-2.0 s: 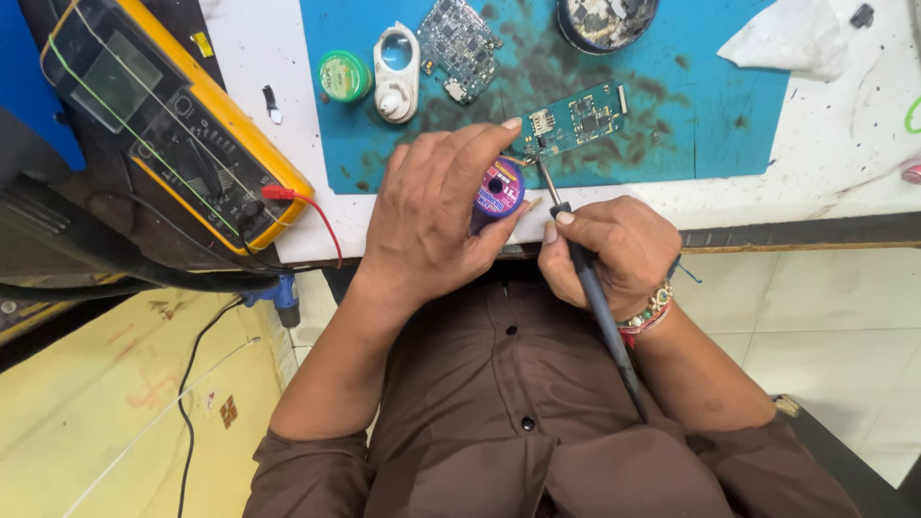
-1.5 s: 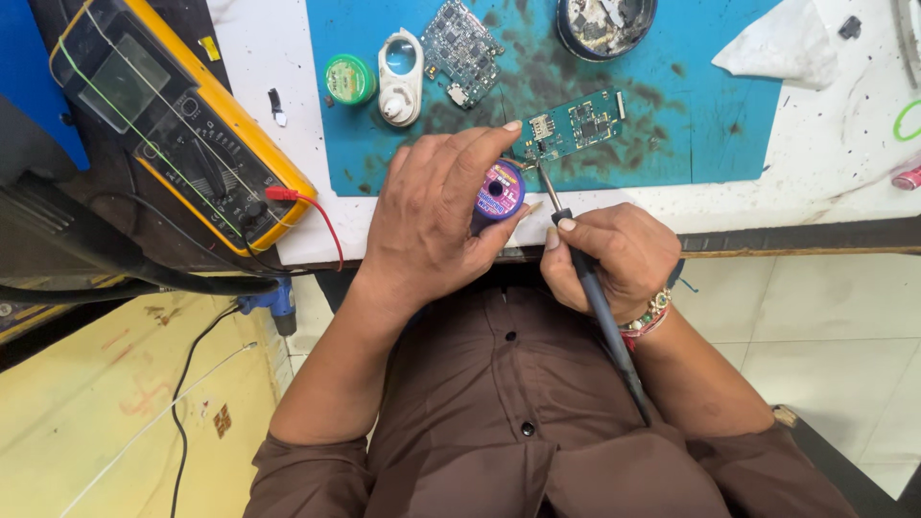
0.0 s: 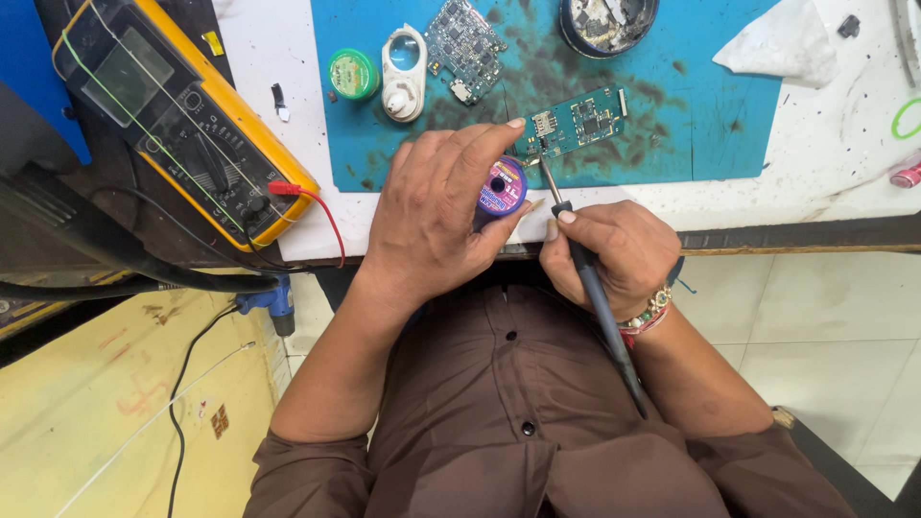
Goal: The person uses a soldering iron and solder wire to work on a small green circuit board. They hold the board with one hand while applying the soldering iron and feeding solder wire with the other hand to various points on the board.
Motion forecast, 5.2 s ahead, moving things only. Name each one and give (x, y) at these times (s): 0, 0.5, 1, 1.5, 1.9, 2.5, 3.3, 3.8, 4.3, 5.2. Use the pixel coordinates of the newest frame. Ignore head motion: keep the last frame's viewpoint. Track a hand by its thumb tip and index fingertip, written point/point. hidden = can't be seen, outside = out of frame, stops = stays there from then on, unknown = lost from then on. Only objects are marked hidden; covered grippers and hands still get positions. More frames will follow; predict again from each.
soldering iron with dark grey handle: (586, 270) (586, 271) (583, 274) (581, 274) (582, 274) (582, 275) (609, 276) (600, 275) (669, 214) (677, 110)
purple solder wire spool: (499, 187) (499, 187) (498, 186) (499, 187) (499, 187) (499, 187) (322, 80) (278, 38) (262, 37) (262, 37)
left hand: (529, 211)/(515, 120) (529, 211)/(515, 120) (526, 210)/(515, 120) (526, 209)/(515, 118) (526, 210)/(515, 120) (527, 210)/(515, 119) (378, 94)/(311, 47) (330, 66)/(273, 7) (510, 178)/(500, 106) (511, 181)/(496, 119)
right hand: (556, 222)/(568, 215) (557, 221)/(568, 216) (552, 227)/(559, 220) (547, 228)/(556, 220) (549, 228)/(558, 218) (551, 228)/(559, 222) (581, 230)/(597, 231) (567, 227)/(584, 224) (628, 158)/(649, 149) (627, 45)/(645, 46)

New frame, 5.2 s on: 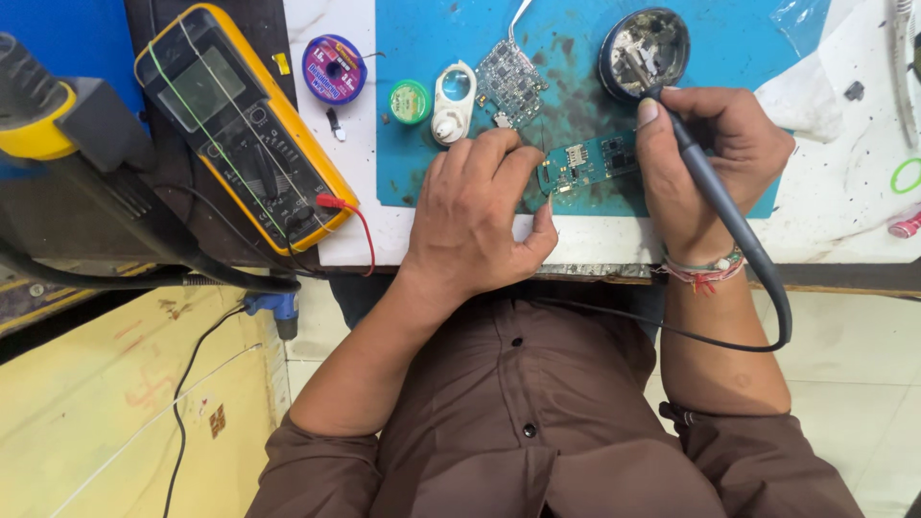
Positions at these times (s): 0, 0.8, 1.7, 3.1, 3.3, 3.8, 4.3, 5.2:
soldering iron with dark grey handle: (696, 161) (625, 297) stops
right hand: (654, 102)/(670, 105) (597, 254)/(615, 253) (589, 252)/(607, 250) (587, 252)/(604, 251) (589, 248)/(607, 248) stops

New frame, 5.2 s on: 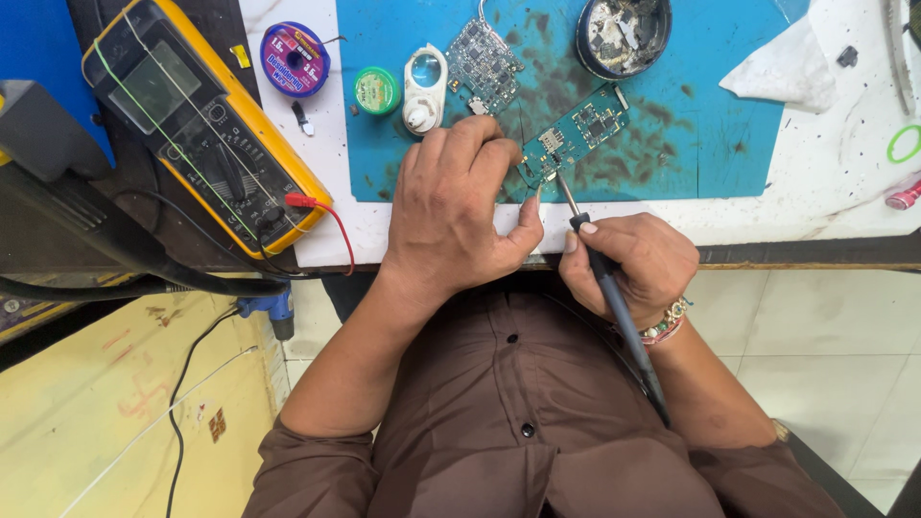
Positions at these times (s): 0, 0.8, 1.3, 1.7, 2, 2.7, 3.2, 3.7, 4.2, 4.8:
soldering iron with dark grey handle: (606, 279) (607, 278) (610, 279) (621, 287) (615, 323) (614, 417) (638, 318) (633, 289) (634, 272) (628, 270)
small green circuit board: hidden (572, 136) (566, 142) (574, 144) (571, 178) (577, 294) (595, 158) (582, 141) (594, 100) (594, 100)
right hand: (576, 229)/(593, 228) (577, 228)/(594, 226) (583, 232)/(601, 230) (588, 238)/(608, 236) (578, 277)/(602, 271) (579, 381)/(601, 371) (595, 269)/(619, 261) (596, 244)/(616, 237) (595, 230)/(616, 226) (590, 227)/(611, 222)

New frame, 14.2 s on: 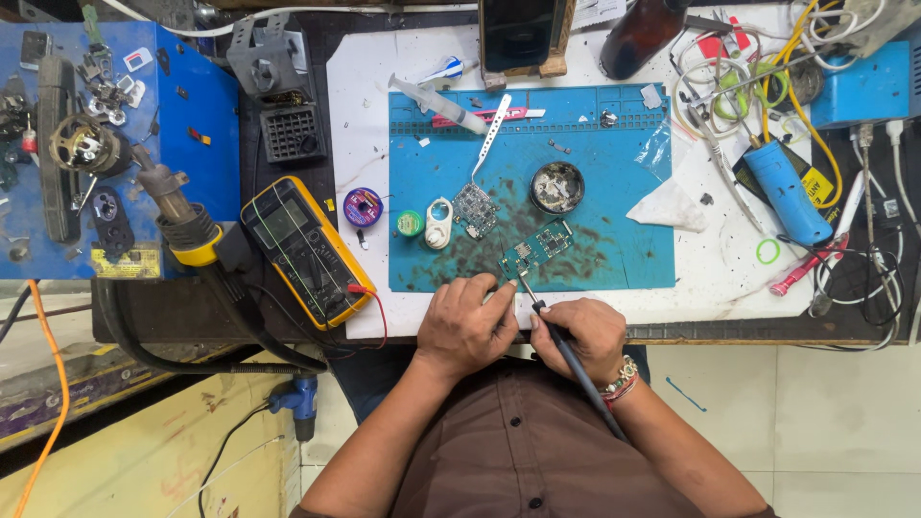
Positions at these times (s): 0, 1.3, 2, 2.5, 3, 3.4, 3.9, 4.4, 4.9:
soldering iron with dark grey handle: (563, 344) (564, 340) (565, 341) (566, 340) (566, 340) (565, 341) (563, 343) (626, 342) (619, 376)
right hand: (538, 316)/(548, 312) (538, 313)/(548, 311) (541, 313)/(551, 310) (541, 313)/(552, 311) (540, 312)/(552, 310) (539, 313)/(549, 310) (539, 314)/(547, 311) (594, 305)/(600, 304) (599, 352)/(597, 340)

